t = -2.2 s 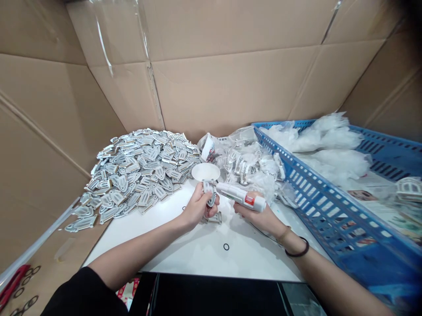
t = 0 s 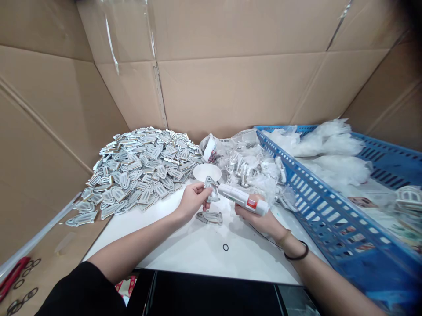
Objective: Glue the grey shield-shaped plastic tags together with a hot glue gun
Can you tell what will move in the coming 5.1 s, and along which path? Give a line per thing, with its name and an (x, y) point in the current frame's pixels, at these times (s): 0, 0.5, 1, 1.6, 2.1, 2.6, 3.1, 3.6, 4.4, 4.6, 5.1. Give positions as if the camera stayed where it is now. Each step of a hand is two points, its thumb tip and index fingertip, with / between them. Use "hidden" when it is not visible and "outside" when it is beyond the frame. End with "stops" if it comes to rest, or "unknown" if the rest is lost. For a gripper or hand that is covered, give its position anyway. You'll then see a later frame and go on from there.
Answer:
white hot glue gun: (245, 200) (247, 198) (256, 191) (259, 188) (258, 187) stops
grey shield-shaped tag: (212, 190) (210, 190) (162, 158) hidden hidden hidden hidden hidden hidden hidden hidden
grey shield-shaped tag: (210, 218) (210, 218) (210, 218) (210, 218) (210, 218) (210, 218) (210, 218) (210, 218) (215, 215) (212, 198) (212, 192)
left hand: (215, 189)/(209, 195) (213, 190)/(209, 195) (161, 152)/(163, 154) (205, 175)/(207, 174) (205, 174)/(207, 175) (208, 175)/(209, 177) (206, 168)/(211, 161) (215, 200)/(216, 202) (217, 220)/(214, 213) (221, 193)/(214, 194) (214, 191)/(217, 188)
right hand: (234, 208)/(243, 215) (233, 207)/(235, 210) (240, 198)/(239, 201) (244, 194)/(242, 197) stops

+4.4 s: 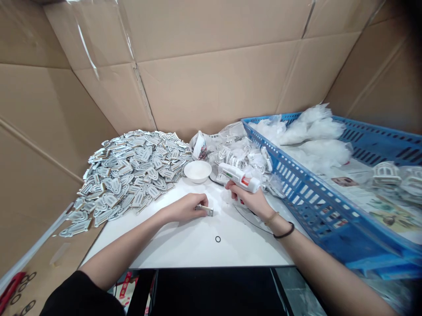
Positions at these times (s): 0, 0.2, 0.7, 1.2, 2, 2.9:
white hot glue gun: (241, 179) (241, 178) (240, 179) (239, 181) hidden (229, 196)
grey shield-shaped tag: (205, 210) (199, 194) (201, 188) (193, 186) (198, 191) (199, 191)
left hand: (209, 215)/(205, 208) (208, 188)/(204, 190) (204, 187)/(206, 184) (199, 180)/(195, 183) (204, 185)/(204, 189) (205, 185)/(205, 189)

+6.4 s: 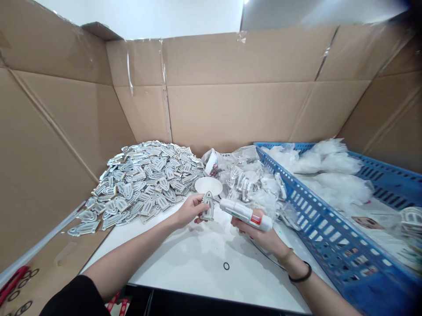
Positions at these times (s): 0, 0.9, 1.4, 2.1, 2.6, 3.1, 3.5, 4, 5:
white hot glue gun: hidden (253, 208) (281, 201) (277, 201) (274, 201) (268, 201) (264, 200) (260, 204) (264, 199)
small clear plastic bag: hidden hidden (242, 209) (221, 218) (208, 222) (212, 224) (208, 209) (295, 196) hidden
left hand: (212, 206)/(208, 210) (154, 165)/(156, 162) (244, 210)/(243, 206) (224, 221)/(223, 216) (200, 210)/(196, 213) (218, 219)/(209, 219) (218, 188)/(204, 190) (320, 169)/(322, 164) (204, 226)/(212, 219)

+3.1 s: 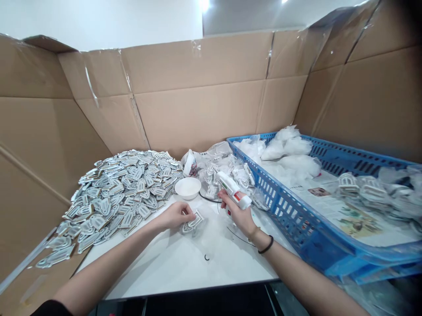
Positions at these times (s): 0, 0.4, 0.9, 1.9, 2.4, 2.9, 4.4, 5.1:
grey shield-shaped tag: hidden hidden (187, 226) (186, 219) (193, 213) hidden (187, 215) (187, 215)
small clear plastic bag: (193, 223) (184, 210) (248, 184) hidden hidden hidden hidden hidden
left hand: (197, 217)/(190, 219) (190, 188)/(177, 193) (261, 158)/(262, 154) (186, 227)/(193, 218) (186, 212)/(196, 211) (205, 234)/(210, 226) (187, 193)/(184, 193) (190, 212)/(186, 210)

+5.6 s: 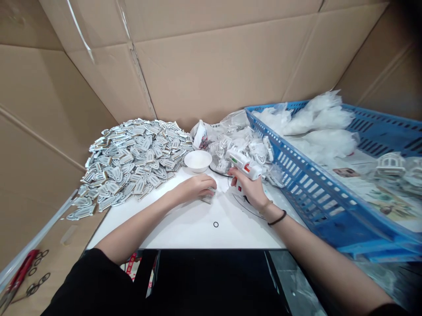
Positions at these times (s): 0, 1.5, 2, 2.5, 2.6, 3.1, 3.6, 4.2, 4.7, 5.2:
white hot glue gun: (244, 165) (242, 165) (241, 165) (241, 165) (242, 166) (241, 165) (241, 166) (248, 162) (275, 144) (280, 141)
left hand: (215, 193)/(214, 192) (201, 246)/(200, 216) (191, 243)/(198, 252) (186, 246)/(200, 246) (188, 248)/(197, 252) (200, 187)/(197, 181) (196, 185)/(200, 186) (174, 193)/(177, 196) (209, 228)/(212, 232) unknown
right hand: (230, 169)/(232, 175) (228, 170)/(230, 175) (228, 170)/(230, 175) (228, 169)/(230, 176) (228, 169)/(230, 176) (229, 169)/(229, 175) (228, 169)/(229, 176) (233, 165)/(233, 170) (256, 146)/(255, 150) (257, 145)/(255, 150)

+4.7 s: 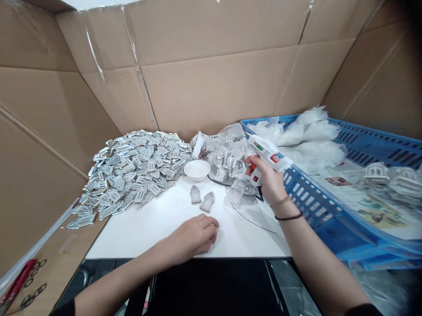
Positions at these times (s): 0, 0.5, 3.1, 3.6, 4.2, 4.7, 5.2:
white hot glue gun: (267, 155) (271, 154) (246, 157) (247, 157) (243, 161) (235, 168) (236, 168)
right hand: (250, 157)/(250, 161) (251, 156)/(249, 161) (233, 163)/(238, 170) (233, 165)/(239, 171) (229, 167)/(233, 172) (222, 174)/(229, 180) (223, 174)/(227, 180)

